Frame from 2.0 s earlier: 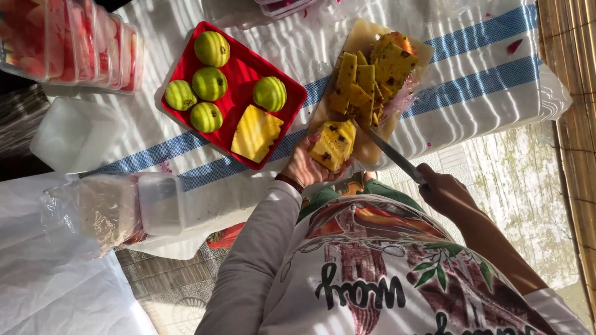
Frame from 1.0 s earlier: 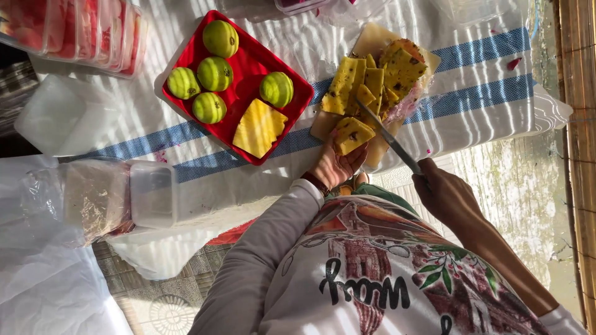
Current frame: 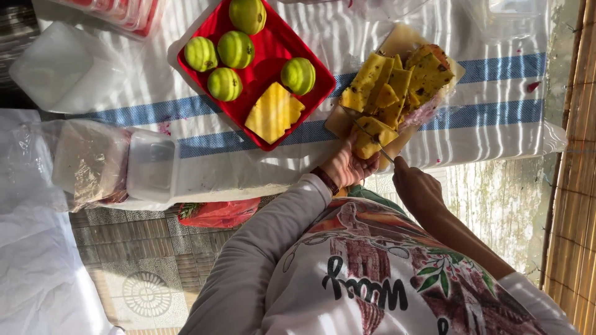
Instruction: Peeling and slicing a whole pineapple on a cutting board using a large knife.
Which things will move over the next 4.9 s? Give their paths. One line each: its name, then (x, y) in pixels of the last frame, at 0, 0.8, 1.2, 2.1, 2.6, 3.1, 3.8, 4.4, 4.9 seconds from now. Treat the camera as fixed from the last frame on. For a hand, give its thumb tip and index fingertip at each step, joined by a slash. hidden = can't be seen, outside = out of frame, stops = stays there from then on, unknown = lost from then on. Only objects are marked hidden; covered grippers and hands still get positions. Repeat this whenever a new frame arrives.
large kitchen knife with black handle: (384, 153) (378, 138) (386, 139) (376, 145) (399, 130) (416, 145) (419, 144) (430, 139) (428, 132)
yellow pineapple wedge: (372, 136) (358, 139) (343, 146) (309, 134) (329, 99) (373, 79) (373, 76) stops
left hand: (358, 133)/(370, 147) (352, 125)/(361, 140) (340, 139)/(349, 148) (295, 127)/(316, 125) (324, 99)/(335, 87) (364, 43)/(379, 49) (370, 51)/(373, 56) (373, 52)/(381, 65) (377, 51)/(385, 65)
right hand: (396, 179)/(398, 178) (391, 156)/(396, 161) (401, 157)/(405, 159) (390, 165)/(395, 164) (406, 162)/(412, 165) (428, 174)/(424, 155) (442, 183)/(438, 162) (445, 169)/(441, 149) (443, 159)/(441, 138)

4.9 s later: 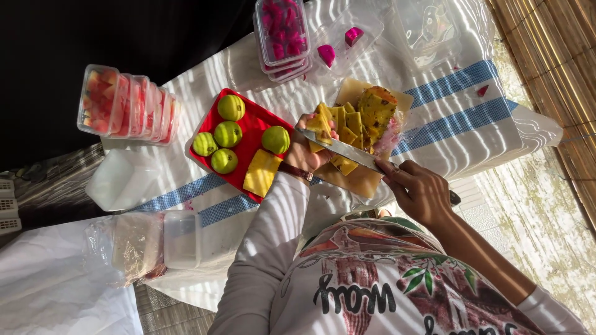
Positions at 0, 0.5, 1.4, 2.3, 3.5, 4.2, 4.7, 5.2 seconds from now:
large kitchen knife with black handle: (368, 160) (365, 156) (372, 153) (380, 158) (379, 148) (388, 140) (390, 140) (396, 147)
yellow pineapple wedge: (319, 127) (324, 131) (333, 132) (329, 132) (337, 134) (319, 139) (322, 129) (326, 134)
left hand: (313, 112)/(326, 119) (320, 120)/(332, 124) (321, 121)/(333, 133) (327, 115)/(336, 126) (336, 116)/(344, 126) (299, 122)/(322, 127) (302, 113)/(317, 107) (305, 113)/(320, 104)
right hand: (388, 179)/(380, 163) (382, 173)/(374, 160) (389, 170)/(384, 155) (394, 178)/(389, 162) (389, 168)/(387, 159) (405, 159)/(399, 156) (412, 162)/(405, 154) (415, 170)/(411, 164)

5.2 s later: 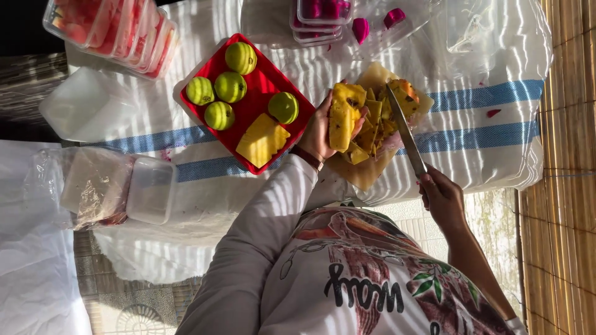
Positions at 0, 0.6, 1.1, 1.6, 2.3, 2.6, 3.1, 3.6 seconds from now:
large kitchen knife with black handle: (411, 147) (402, 169) (403, 168) (407, 168) (415, 175) (415, 174) (408, 179) (398, 153)
yellow pineapple wedge: (345, 115) (341, 103) (336, 97) (353, 107) (354, 102) (363, 111) (363, 114) (346, 110)
left hand: (331, 87)/(346, 82) (332, 75)/(344, 71) (318, 66)/(335, 69) (334, 74)/(347, 78) (342, 69)/(361, 61) (355, 77)/(371, 76) (356, 81)/(374, 81) (338, 84)/(343, 76)
right hand: (424, 175)/(420, 167) (424, 197)/(419, 176) (428, 199)/(421, 177) (422, 190)/(418, 169) (440, 191)/(423, 194) (431, 184)/(425, 196) (424, 184)/(418, 198) (408, 169)/(407, 161)

